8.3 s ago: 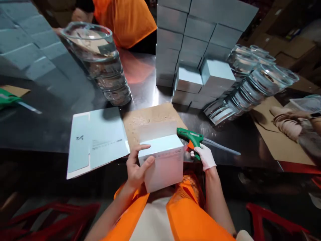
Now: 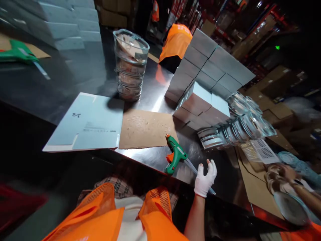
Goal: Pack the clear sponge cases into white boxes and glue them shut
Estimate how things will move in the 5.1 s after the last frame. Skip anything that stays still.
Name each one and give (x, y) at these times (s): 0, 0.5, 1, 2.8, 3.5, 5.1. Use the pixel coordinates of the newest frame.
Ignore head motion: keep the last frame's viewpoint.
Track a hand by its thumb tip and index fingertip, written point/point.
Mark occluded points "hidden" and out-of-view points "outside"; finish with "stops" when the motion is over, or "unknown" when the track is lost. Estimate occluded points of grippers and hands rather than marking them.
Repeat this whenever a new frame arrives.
white cardboard box: (89, 123) (89, 123) (98, 119) (154, 170) (141, 169) (148, 168)
right hand: (202, 164)/(207, 160) (192, 170)/(197, 165) (184, 168)/(187, 161) (172, 176)/(173, 163) (171, 162)/(176, 163) unknown

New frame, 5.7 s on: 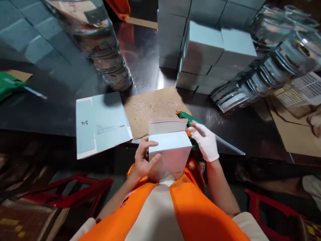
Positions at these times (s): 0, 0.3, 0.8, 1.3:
white cardboard box: (169, 151) (170, 157) (169, 159) (169, 160)
left hand: (159, 154)/(156, 147) (157, 154)/(150, 141) (160, 150)/(158, 147) (166, 149)/(166, 144)
right hand: (191, 129)/(190, 126) (189, 137)/(180, 132) (179, 151)/(178, 142) (179, 126)/(180, 128)

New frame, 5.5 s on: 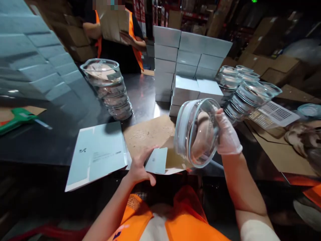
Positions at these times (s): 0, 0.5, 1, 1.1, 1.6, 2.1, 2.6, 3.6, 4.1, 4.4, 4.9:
white cardboard box: (163, 159) (158, 161) (153, 163) stops
right hand: (215, 110)/(206, 108) (211, 168)/(208, 154) outside outside outside outside outside outside outside outside outside

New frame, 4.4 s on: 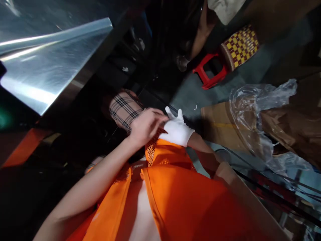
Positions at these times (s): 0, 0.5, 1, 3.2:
left hand: (163, 118)/(164, 117) (141, 84)/(142, 83) (166, 96)/(159, 100) (163, 107)/(160, 110)
right hand: (159, 133)/(155, 123) (165, 135)/(157, 124) (170, 136)/(161, 127) unknown

